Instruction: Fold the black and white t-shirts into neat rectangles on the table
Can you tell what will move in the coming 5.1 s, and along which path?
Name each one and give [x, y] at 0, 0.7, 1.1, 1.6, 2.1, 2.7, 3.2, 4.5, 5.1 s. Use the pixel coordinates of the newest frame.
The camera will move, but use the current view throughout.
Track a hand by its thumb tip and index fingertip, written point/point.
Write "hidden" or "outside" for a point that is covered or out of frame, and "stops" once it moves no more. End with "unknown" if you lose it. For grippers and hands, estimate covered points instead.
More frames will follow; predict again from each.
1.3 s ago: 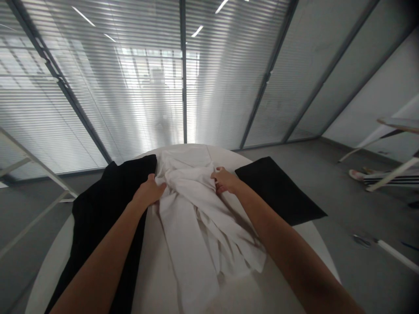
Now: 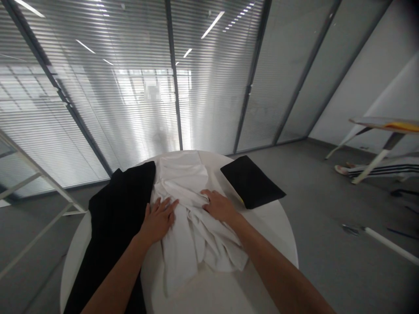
left hand: [171, 214]/[177, 200] [174, 226]/[175, 209] [169, 236]/[171, 219] [179, 237]/[184, 218] [192, 216]/[196, 212] [168, 201]/[165, 201] unknown
right hand: [203, 207]/[201, 191] [210, 213]/[206, 193] [217, 209]/[210, 195] [211, 197]/[205, 186] [210, 200]/[201, 184] [200, 209]/[195, 188] [204, 193]/[202, 194] [199, 204]/[199, 193] [201, 198]/[202, 193]

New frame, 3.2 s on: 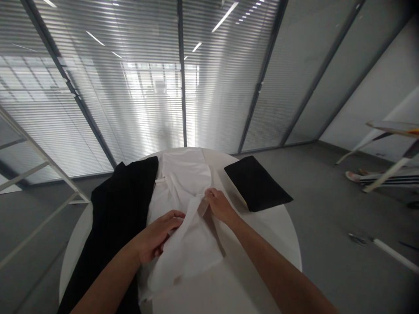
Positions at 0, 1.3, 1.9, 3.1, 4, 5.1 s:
right hand: [206, 192]/[204, 193] [201, 203]/[201, 192] [202, 197]/[204, 192] [211, 199]/[208, 189] [213, 202]/[209, 197] [213, 213]/[212, 197]

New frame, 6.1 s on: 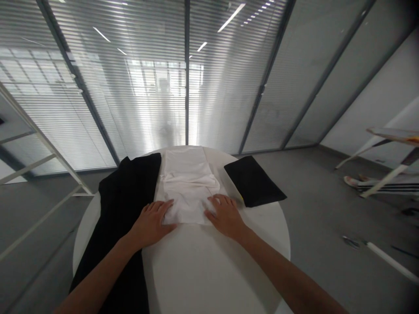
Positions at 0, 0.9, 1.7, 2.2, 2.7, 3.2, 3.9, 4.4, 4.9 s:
white t-shirt: [190, 188] [189, 197] [193, 209] [193, 217] [191, 224] stops
left hand: [175, 222]/[173, 200] [163, 224]/[167, 218] [163, 267]/[170, 264] [144, 291]/[154, 288] [142, 310]/outside [176, 204]/[177, 192] [176, 200]/[178, 197] [180, 206]/[180, 195] [168, 182]/[167, 181]
right hand: [207, 210]/[209, 198] [219, 238]/[215, 224] [262, 259]/[239, 251] [269, 279]/[245, 278] [263, 301]/[245, 296] [207, 208]/[203, 195] [210, 206]/[206, 203] [201, 207]/[199, 195] [210, 180]/[210, 176]

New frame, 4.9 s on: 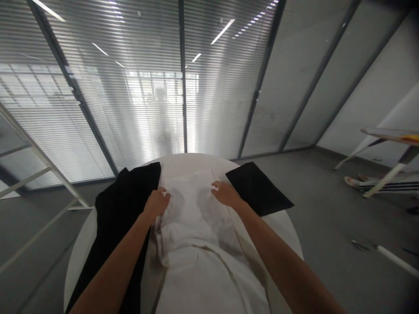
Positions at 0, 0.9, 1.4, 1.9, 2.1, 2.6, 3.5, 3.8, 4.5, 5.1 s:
white t-shirt: [194, 240] [193, 228] [193, 225] [194, 223] [194, 224] [193, 219] [194, 229] stops
left hand: [168, 195]/[168, 193] [171, 179]/[167, 174] [174, 174]/[171, 169] [171, 174]/[169, 172] [171, 173]/[169, 172] [169, 168]/[168, 166] [165, 184]/[167, 185] [174, 176]/[176, 177] [176, 185]/[175, 179] [171, 178]/[173, 175]

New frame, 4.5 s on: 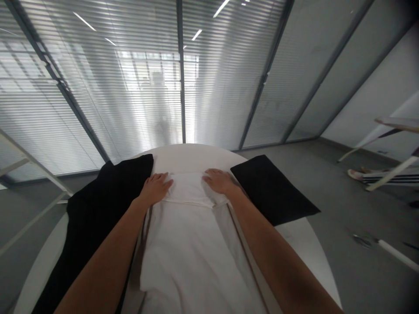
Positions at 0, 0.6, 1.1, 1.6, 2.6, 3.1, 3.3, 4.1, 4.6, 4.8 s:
left hand: [171, 182]/[169, 174] [164, 174]/[167, 171] [161, 175]/[163, 167] unknown
right hand: [205, 177]/[205, 173] [212, 170]/[211, 168] [211, 166]/[210, 164] [210, 165]/[211, 162] [217, 166]/[217, 162] [221, 183]/[218, 184] [213, 179]/[209, 180] [199, 179]/[201, 173] [209, 180]/[208, 174] [207, 179]/[207, 172]

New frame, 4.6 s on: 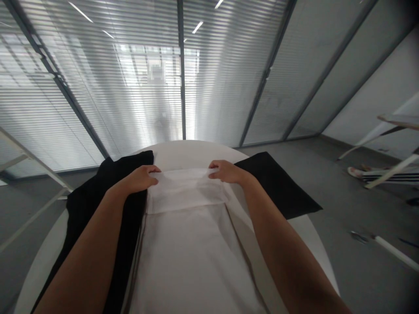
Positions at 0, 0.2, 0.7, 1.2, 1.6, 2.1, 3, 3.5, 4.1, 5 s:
white t-shirt: [190, 237] [190, 236] [190, 235] [187, 214] [186, 213] [187, 219] [187, 218] [186, 213] [188, 205] [189, 216]
left hand: [156, 181]/[162, 174] [159, 183]/[160, 173] [162, 176]/[157, 176] [159, 160]/[151, 156] [155, 168]/[147, 162] [158, 183]/[159, 180] [161, 185]/[161, 181] [160, 176]/[158, 175] [129, 171]/[136, 175] [176, 186]/[166, 199]
right hand: [209, 177]/[209, 171] [208, 175]/[207, 169] [209, 173]/[208, 168] [212, 160]/[216, 154] [218, 166]/[218, 160] [220, 184]/[209, 177] [211, 181]/[210, 177] [214, 179]/[213, 175] [235, 180]/[229, 178] [210, 186]/[213, 192]

